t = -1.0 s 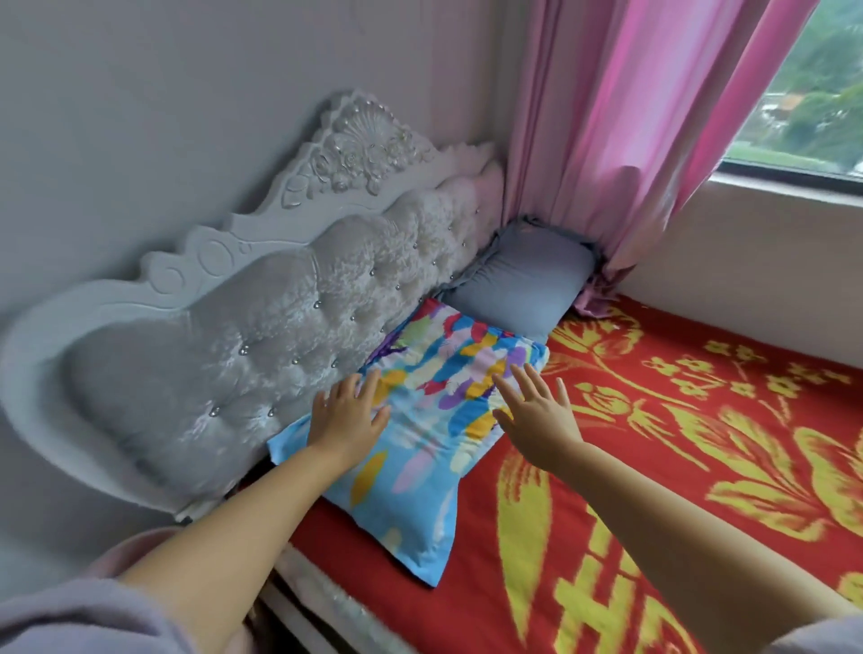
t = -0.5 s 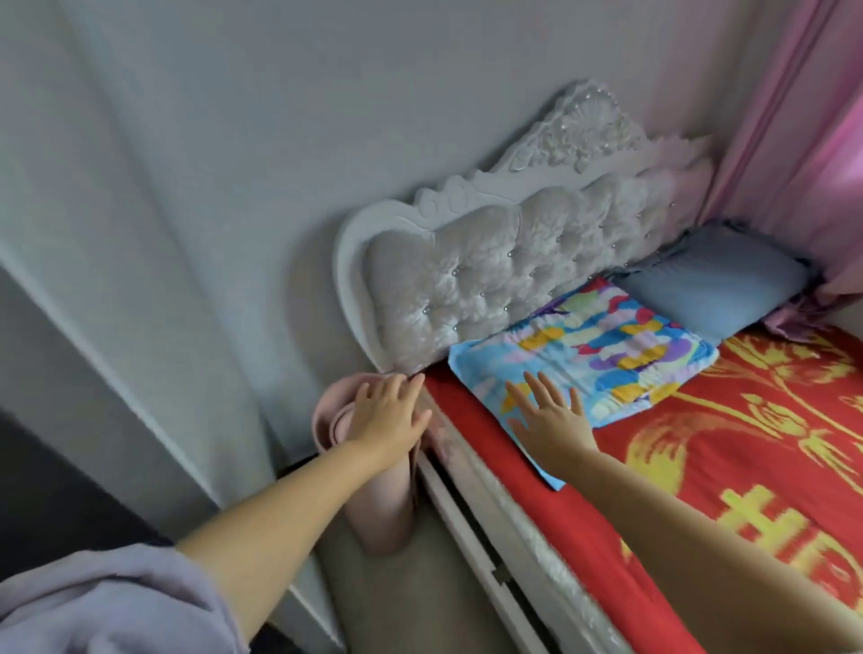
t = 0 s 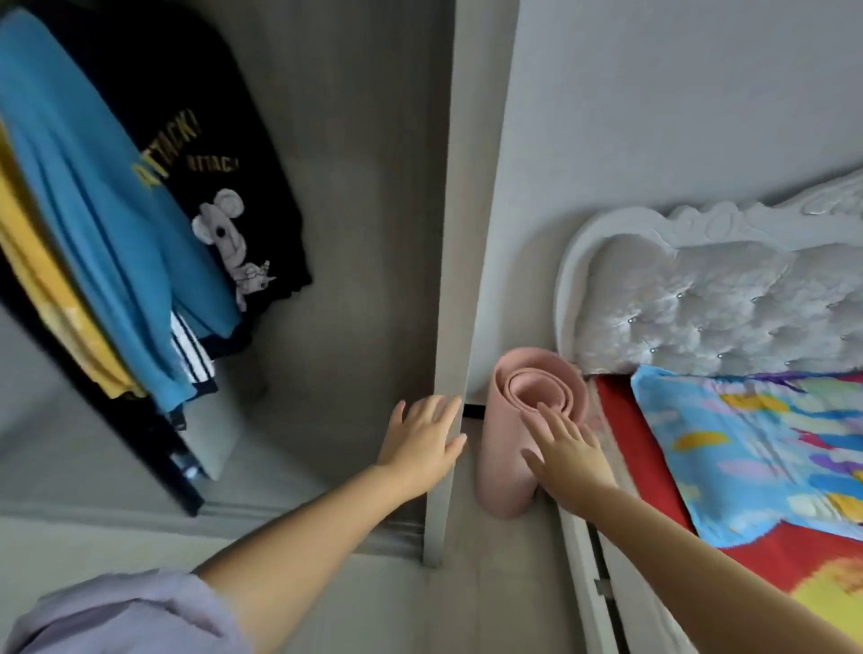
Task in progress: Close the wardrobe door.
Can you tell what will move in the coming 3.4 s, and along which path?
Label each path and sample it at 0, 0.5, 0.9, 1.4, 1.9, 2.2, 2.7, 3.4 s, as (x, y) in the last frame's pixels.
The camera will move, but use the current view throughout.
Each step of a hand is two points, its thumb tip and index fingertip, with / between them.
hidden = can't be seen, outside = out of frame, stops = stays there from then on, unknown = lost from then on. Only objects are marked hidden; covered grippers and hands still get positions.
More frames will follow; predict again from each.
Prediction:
gray sliding wardrobe door with white stripe: (61, 432) (61, 432) (61, 432) outside outside outside outside (130, 143)
left hand: (460, 429)/(455, 393) (59, 420)/(54, 382) outside outside outside outside (89, 222)/(75, 151) (159, 237)/(131, 149)
right hand: (523, 447)/(522, 406) (192, 408)/(201, 365) (3, 334)/(9, 299) outside outside (15, 236)/(34, 227) (182, 245)/(213, 228) (248, 232)/(234, 154)

